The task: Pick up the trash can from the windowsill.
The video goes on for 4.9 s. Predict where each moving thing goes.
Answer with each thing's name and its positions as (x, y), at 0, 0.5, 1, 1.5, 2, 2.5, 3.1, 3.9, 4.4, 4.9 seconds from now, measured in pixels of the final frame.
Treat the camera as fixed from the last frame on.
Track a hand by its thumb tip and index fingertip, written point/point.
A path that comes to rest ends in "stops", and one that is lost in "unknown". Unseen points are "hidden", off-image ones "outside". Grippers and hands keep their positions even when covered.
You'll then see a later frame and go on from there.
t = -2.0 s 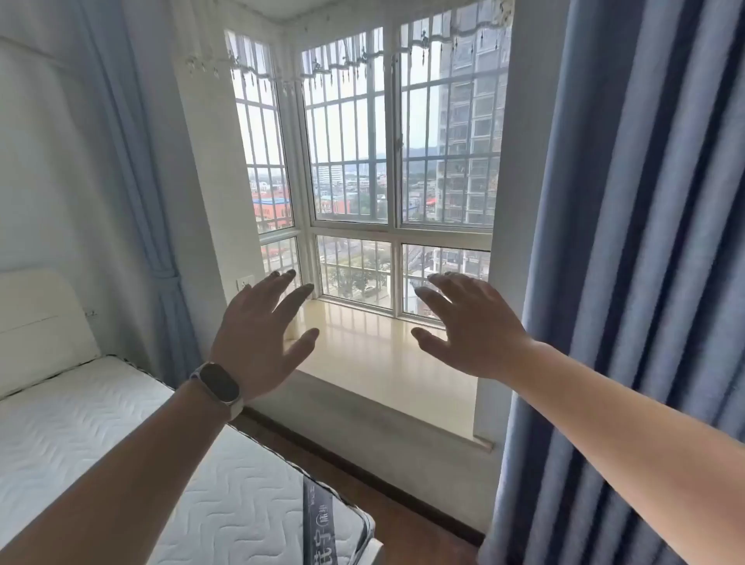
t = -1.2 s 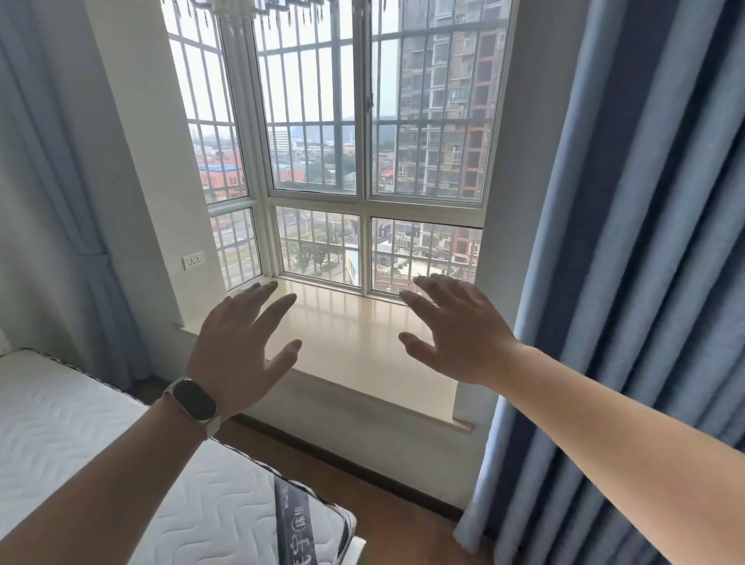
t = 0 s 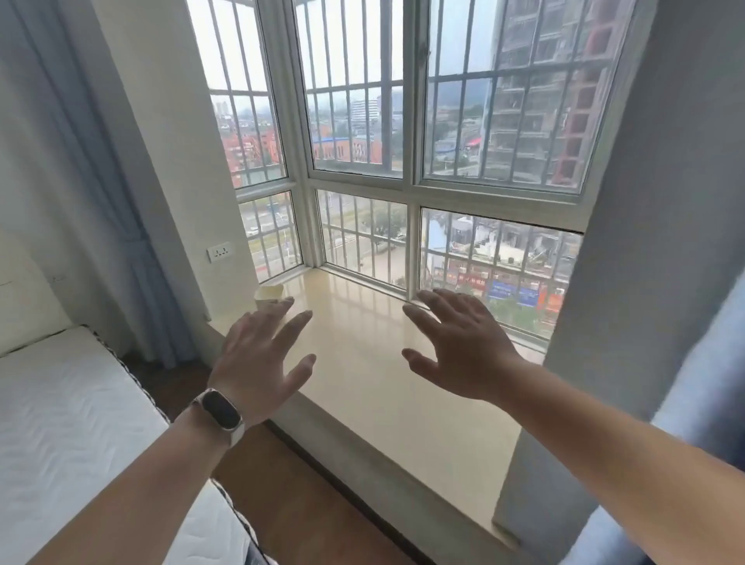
left hand: (312, 357)/(306, 318) (282, 312)/(279, 285) (241, 305)/(232, 289) (223, 306)/(210, 293) (192, 287)/(183, 277) (166, 272)/(161, 261) (197, 256)/(195, 249) (247, 257)/(251, 254) (245, 282)/(251, 280) (253, 294)/(258, 291)
right hand: (408, 354)/(415, 315) (341, 305)/(347, 278) (287, 286)/(286, 272) (266, 278)/(259, 269) (231, 270)/(228, 262) (198, 259)/(202, 253) (218, 256)/(222, 253) (263, 261)/(271, 261) (265, 282)/(278, 283) (276, 289)/(285, 292)

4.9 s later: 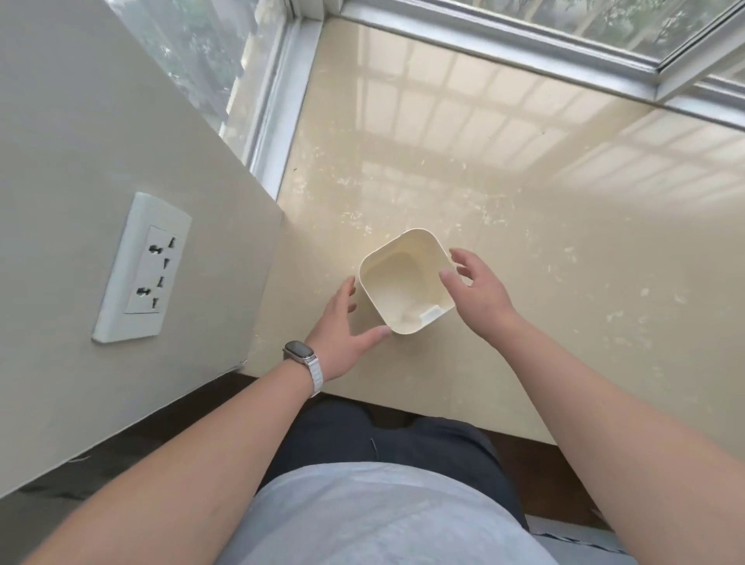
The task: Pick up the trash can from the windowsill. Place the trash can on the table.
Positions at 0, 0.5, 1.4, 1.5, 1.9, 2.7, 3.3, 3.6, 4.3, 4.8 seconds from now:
small cream trash can: (407, 281) (409, 279) (546, 291) (582, 306) (703, 371) outside outside outside outside outside
left hand: (392, 328)/(354, 274) (397, 327)/(363, 255) (482, 374)/(480, 227) (502, 375)/(511, 233) (673, 396)/(672, 235) outside outside outside outside outside
right hand: (444, 271)/(449, 250) (439, 264)/(435, 243) (621, 326)/(641, 259) (661, 355)/(700, 286) outside outside outside outside outside outside

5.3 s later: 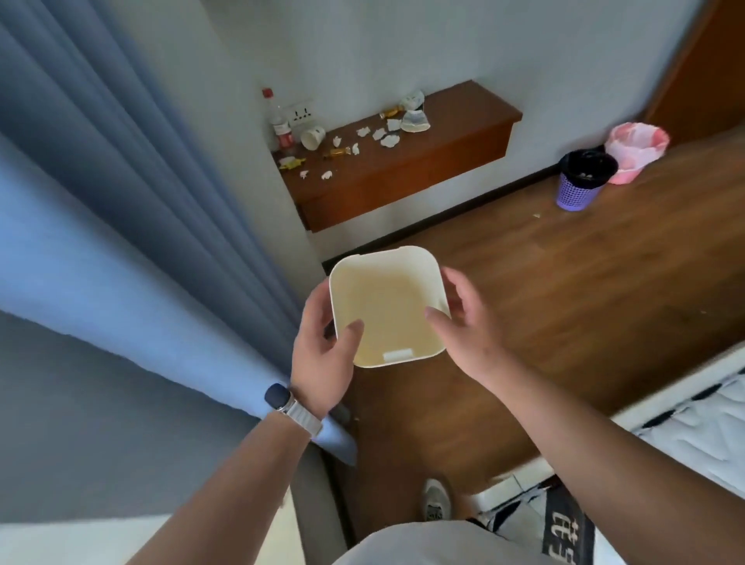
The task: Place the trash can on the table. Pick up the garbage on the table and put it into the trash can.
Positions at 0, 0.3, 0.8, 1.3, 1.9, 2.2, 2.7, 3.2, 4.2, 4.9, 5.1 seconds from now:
small cream trash can: (389, 306) (421, 255) (444, 184) (440, 135) (484, 104) (527, 76) (520, 66) (482, 50) (465, 61) (457, 68) (459, 63)
left hand: (357, 319)/(342, 278) (397, 257)/(381, 224) (423, 177)/(414, 148) (417, 129)/(411, 100) (469, 91)/(461, 76) (515, 63)/(505, 49) (508, 54)/(501, 41) (467, 45)/(461, 31) (459, 48)/(450, 42) (454, 55)/(442, 54) (456, 46)/(439, 53)
right hand: (420, 305)/(434, 264) (454, 252)/(467, 216) (468, 180)/(479, 156) (455, 130)/(467, 110) (504, 97)/(511, 79) (552, 63)/(557, 49) (540, 56)/(545, 40) (495, 33)/(499, 26) (478, 45)/(475, 42) (471, 50)/(468, 49) (474, 41)/(470, 43)

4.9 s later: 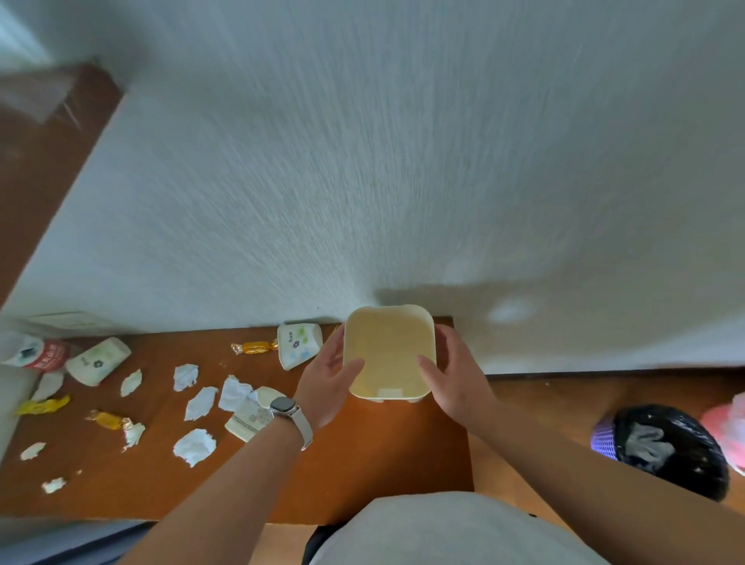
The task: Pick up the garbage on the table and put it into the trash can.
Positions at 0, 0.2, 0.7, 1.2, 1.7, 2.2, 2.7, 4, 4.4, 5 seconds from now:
flattened paper cup: (253, 415) (253, 415) (253, 415) (253, 415) (253, 415) (251, 437) (246, 446) (391, 352) (392, 348) (373, 380)
large rounded white tissue scrap: (194, 446) (194, 446) (194, 446) (194, 446) (194, 446) (201, 458) (200, 455) (367, 335) (371, 336) hidden
left hand: (364, 359)/(354, 323) (362, 358)/(345, 321) (304, 403)/(292, 363) (205, 459)/(201, 417) (186, 481)/(196, 445) (188, 466)/(202, 450) (190, 472)/(193, 469) (360, 350)/(370, 344) (359, 345)/(365, 342) (337, 377)/(345, 353)
right hand: (416, 354)/(428, 325) (420, 353)/(431, 325) (364, 378)/(365, 344) (243, 450)/(239, 407) (253, 451)/(255, 415) (261, 425)/(269, 407) (266, 431)/(269, 431) (418, 350)/(427, 348) (415, 343)/(417, 343) (387, 368)/(397, 358)

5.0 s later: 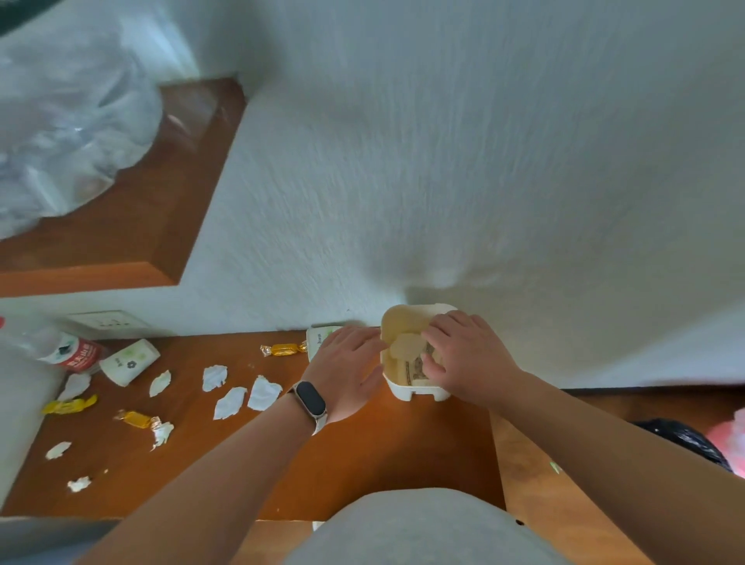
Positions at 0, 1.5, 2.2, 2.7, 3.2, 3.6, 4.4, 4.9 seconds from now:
oblong white tissue scrap: (229, 403) (235, 405) (253, 395) (393, 334) hidden hidden hidden hidden
squarish white tissue scrap: (264, 393) (262, 403) (288, 401) (415, 341) hidden hidden hidden hidden
tiny white paper scrap: hidden (266, 386) (266, 386) (266, 386) (266, 386) (266, 386) (267, 401) (268, 411)
left hand: (382, 365)/(388, 344) (225, 418)/(229, 398) (242, 403)/(249, 401) (377, 343)/(382, 342) (404, 352)/(407, 339) (318, 377)/(311, 347) (159, 448)/(160, 419) (159, 450)/(177, 432)
right hand: (428, 356)/(435, 349) (258, 416)/(257, 399) (280, 410)/(281, 403) (412, 347)/(413, 349) (432, 354)/(439, 356) (341, 377)/(340, 353) (237, 411)/(239, 383) (256, 416)/(256, 406)

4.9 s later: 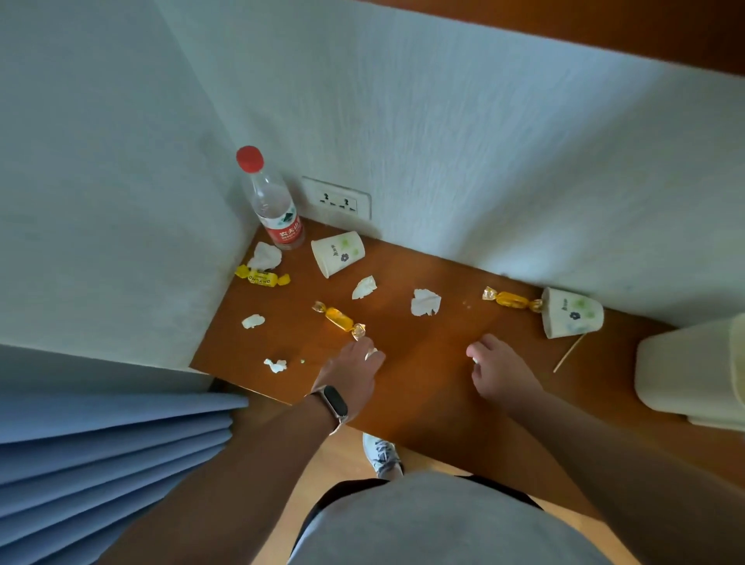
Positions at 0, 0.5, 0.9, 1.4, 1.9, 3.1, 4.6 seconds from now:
tiny white paper scrap: (475, 360) (518, 368) (656, 357) outside hidden hidden hidden
twisted white tissue scrap: (370, 353) (435, 361) (585, 353) outside hidden hidden hidden
creased white tissue scrap: (425, 302) (425, 302) (425, 302) (425, 302) (425, 302) (425, 302) (454, 330)
small crumpled white tissue wad: (275, 365) (275, 365) (275, 365) (275, 365) (275, 365) hidden (369, 330)
left hand: (368, 364)/(382, 349) (437, 363)/(444, 354) (593, 355)/(605, 350) outside outside (338, 364)/(332, 328) (378, 328)/(381, 310)
right hand: (476, 365)/(467, 351) (524, 373)/(512, 365) (668, 364)/(659, 345) outside outside (419, 345)/(418, 312) (454, 332)/(449, 331)

